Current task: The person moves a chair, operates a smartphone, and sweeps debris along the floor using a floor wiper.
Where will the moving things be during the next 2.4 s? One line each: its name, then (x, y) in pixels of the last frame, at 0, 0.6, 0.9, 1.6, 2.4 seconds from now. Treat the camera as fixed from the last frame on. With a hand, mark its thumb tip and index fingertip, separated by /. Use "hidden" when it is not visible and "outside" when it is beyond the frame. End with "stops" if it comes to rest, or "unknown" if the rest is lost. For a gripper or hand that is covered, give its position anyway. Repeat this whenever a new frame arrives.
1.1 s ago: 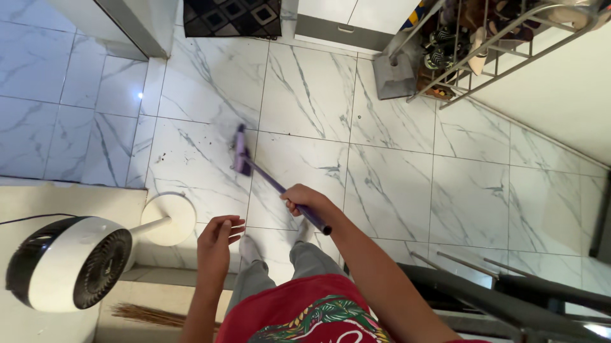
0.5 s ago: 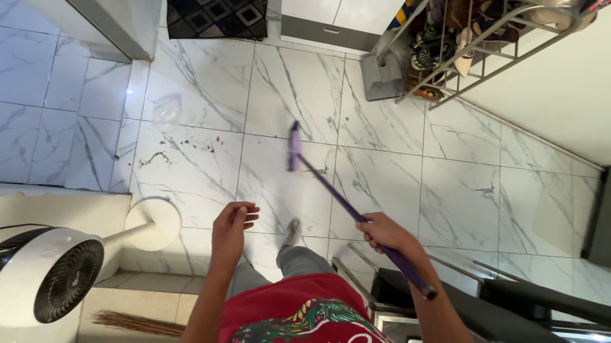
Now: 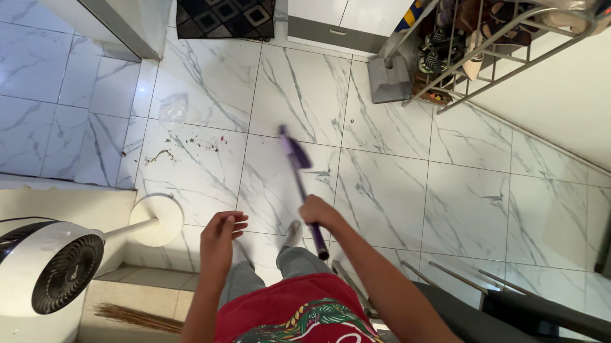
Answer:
purple floor wiper: (300, 183) (317, 175) (360, 166) (270, 130) (291, 146)
left hand: (231, 216)/(242, 214) (240, 198)/(250, 196) (264, 175)/(273, 175) (241, 114)/(251, 117) (228, 94)/(240, 97)
right hand: (309, 218)/(312, 218) (343, 212)/(343, 215) (357, 200)/(360, 202) (306, 163)/(307, 169) (300, 181)/(305, 182)

